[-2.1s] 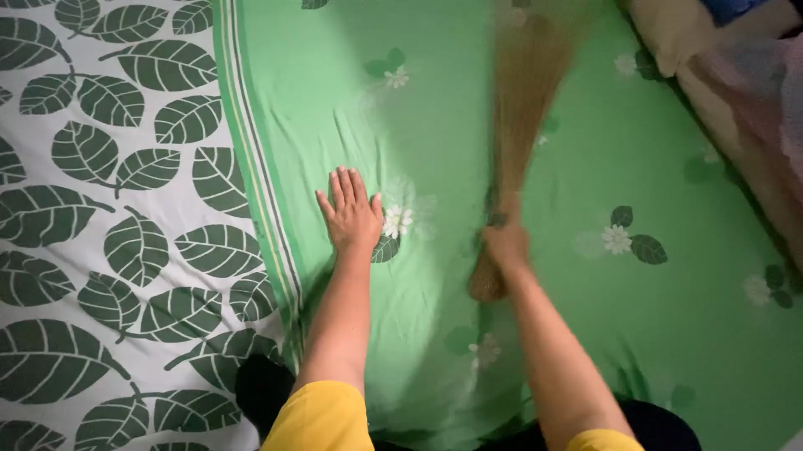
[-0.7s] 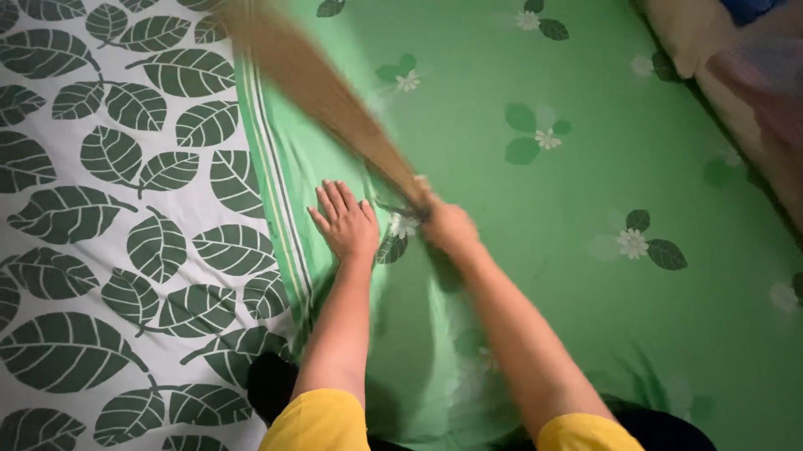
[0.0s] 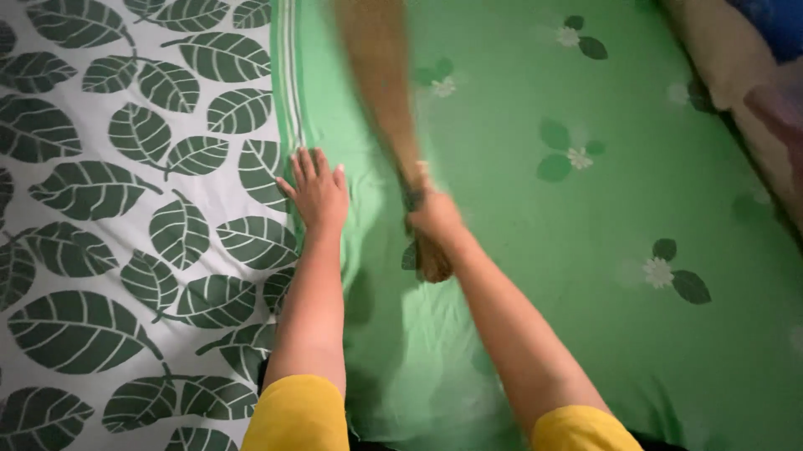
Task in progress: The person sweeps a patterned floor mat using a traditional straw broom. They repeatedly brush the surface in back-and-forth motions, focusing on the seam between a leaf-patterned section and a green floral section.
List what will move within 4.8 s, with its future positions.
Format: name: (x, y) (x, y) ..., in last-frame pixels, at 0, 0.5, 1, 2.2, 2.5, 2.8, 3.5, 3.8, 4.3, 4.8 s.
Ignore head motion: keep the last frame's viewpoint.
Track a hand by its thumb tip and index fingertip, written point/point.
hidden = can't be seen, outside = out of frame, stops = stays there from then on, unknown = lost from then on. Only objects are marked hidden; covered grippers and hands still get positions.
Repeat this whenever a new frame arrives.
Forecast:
straw broom: (397, 125) (408, 120) (256, 135) (145, 147) (348, 117) (220, 131) (450, 140) (364, 130) (445, 142) (371, 117)
left hand: (340, 167)/(319, 152) (314, 160)/(302, 150) (299, 157)/(256, 156) (191, 189)/(179, 193) (294, 141)/(288, 171) (226, 182)/(209, 178) (408, 207)/(424, 170) (354, 189)/(351, 143) (410, 200)/(428, 176) (355, 179)/(355, 141)
right hand: (410, 219)/(423, 168) (412, 200)/(432, 158) (297, 210)/(298, 174) (343, 188)/(357, 163) (348, 191)/(361, 166) (355, 187)/(367, 163) (430, 180)/(446, 156) (462, 192)/(480, 172) (478, 203)/(485, 186) (506, 206)/(514, 191)

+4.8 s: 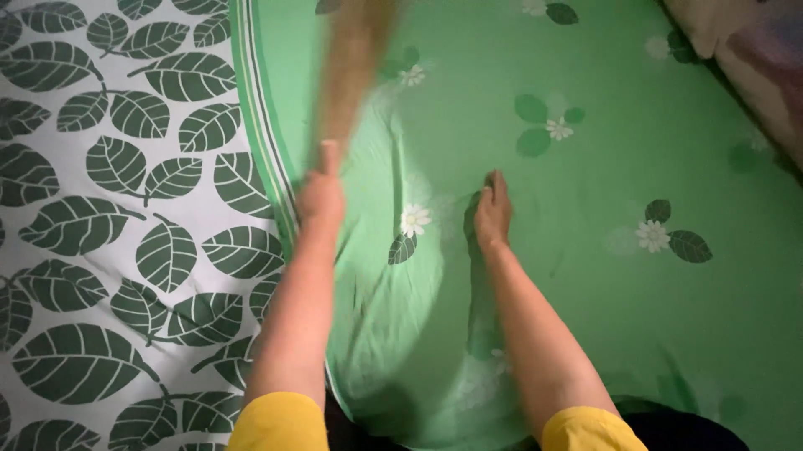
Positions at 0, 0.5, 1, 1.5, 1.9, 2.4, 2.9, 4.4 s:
straw broom: (336, 119) (400, 125) (523, 119) (373, 111) (532, 90) (288, 106) (436, 115) (354, 126)
left hand: (330, 183)/(324, 144) (409, 182)/(388, 143) (425, 202)/(413, 173) (422, 206)/(400, 173) (428, 209)/(401, 174) (417, 209)/(399, 183) (386, 188)/(358, 167) (273, 201)/(242, 180)
right hand: (487, 190)/(495, 173) (468, 183)/(472, 173) (482, 192)/(525, 161) (416, 194)/(417, 141) (486, 157)/(521, 134) (381, 196)/(369, 148) (435, 207)/(452, 177) (377, 211)/(388, 171)

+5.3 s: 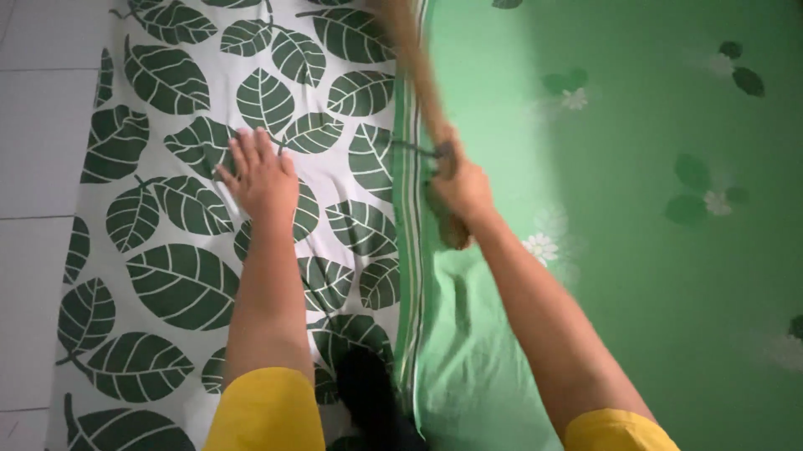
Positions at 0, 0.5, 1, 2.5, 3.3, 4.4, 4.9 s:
straw broom: (428, 104) (372, 98) (567, 101) (607, 134) (723, 194) (706, 172) (628, 116)
left hand: (284, 152)/(258, 130) (359, 133)/(336, 111) (418, 147)/(389, 125) (544, 215)/(525, 183) (531, 222)/(510, 191) (548, 195)/(528, 168) (535, 187)/(518, 159)
right hand: (436, 182)/(449, 135) (399, 179)/(400, 123) (537, 177)/(573, 140) (627, 249)/(637, 214) (647, 261)/(690, 245) (640, 258)/(674, 231) (622, 240)/(643, 200)

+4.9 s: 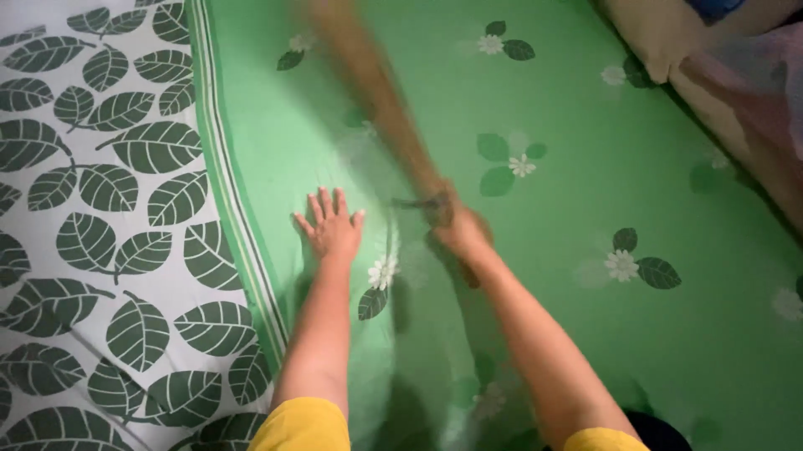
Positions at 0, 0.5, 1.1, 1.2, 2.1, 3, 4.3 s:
straw broom: (397, 130) (305, 168) (352, 147) (301, 166) (265, 165) (346, 150) (228, 192)
left hand: (358, 213)/(338, 193) (323, 206)/(303, 187) (297, 220)/(281, 187) (324, 235)/(310, 201) (299, 251)/(280, 218) (292, 234)/(267, 211) (299, 239)/(278, 224)
right hand: (439, 233)/(446, 191) (367, 269)/(361, 212) (353, 241)/(372, 193) (320, 265)/(335, 214) (319, 239)/(316, 195) (368, 228)/(378, 179) (338, 277)/(318, 232)

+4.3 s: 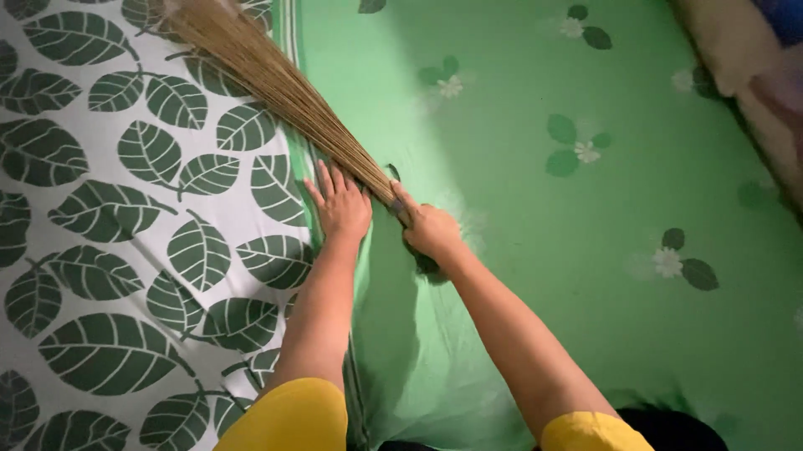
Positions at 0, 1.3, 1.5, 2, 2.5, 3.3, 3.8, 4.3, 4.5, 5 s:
straw broom: (316, 128) (605, 138) (618, 141) (320, 127) (417, 109) (433, 120) (492, 116) (559, 90) (523, 96) (476, 108)
left hand: (367, 190)/(345, 172) (477, 196)/(465, 167) (477, 198)/(469, 167) (321, 175)/(290, 150) (271, 188)/(242, 167) (347, 198)/(325, 175) (463, 211)/(451, 189) (436, 207)/(424, 186) stops
right hand: (409, 232)/(395, 185) (568, 214)/(601, 194) (573, 215)/(609, 196) (375, 225)/(372, 177) (414, 196)/(439, 154) (440, 219)/(461, 177) (478, 188)/(492, 186) (501, 163)/(528, 144) (490, 153)/(518, 132) (485, 187)/(501, 152)

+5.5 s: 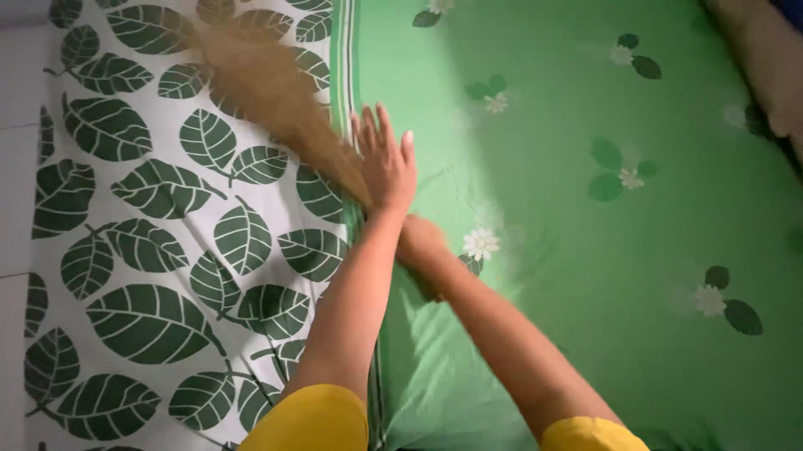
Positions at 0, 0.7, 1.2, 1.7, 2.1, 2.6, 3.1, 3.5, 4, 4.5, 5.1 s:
straw broom: (331, 158) (615, 153) (472, 120) (676, 174) (669, 175) (625, 168) (500, 150) (664, 179) (407, 142) (584, 128) (269, 151)
left hand: (409, 134)/(379, 105) (465, 219)/(453, 189) (506, 229)/(496, 201) (543, 218)/(532, 187) (550, 217)/(537, 186) (512, 223)/(510, 198) (489, 227)/(481, 196) (490, 232)/(482, 200) (434, 207)/(423, 185) (435, 193)/(419, 167) (307, 186)/(291, 166)
right hand: (388, 242)/(397, 231) (562, 228)/(606, 208) (521, 228)/(524, 188) (626, 235)/(664, 222) (623, 239)/(662, 219) (578, 247)/(610, 223) (529, 244)/(534, 225) (609, 257)/(647, 240) (462, 233)/(455, 186) (551, 205)/(586, 181) (351, 233)/(332, 185)

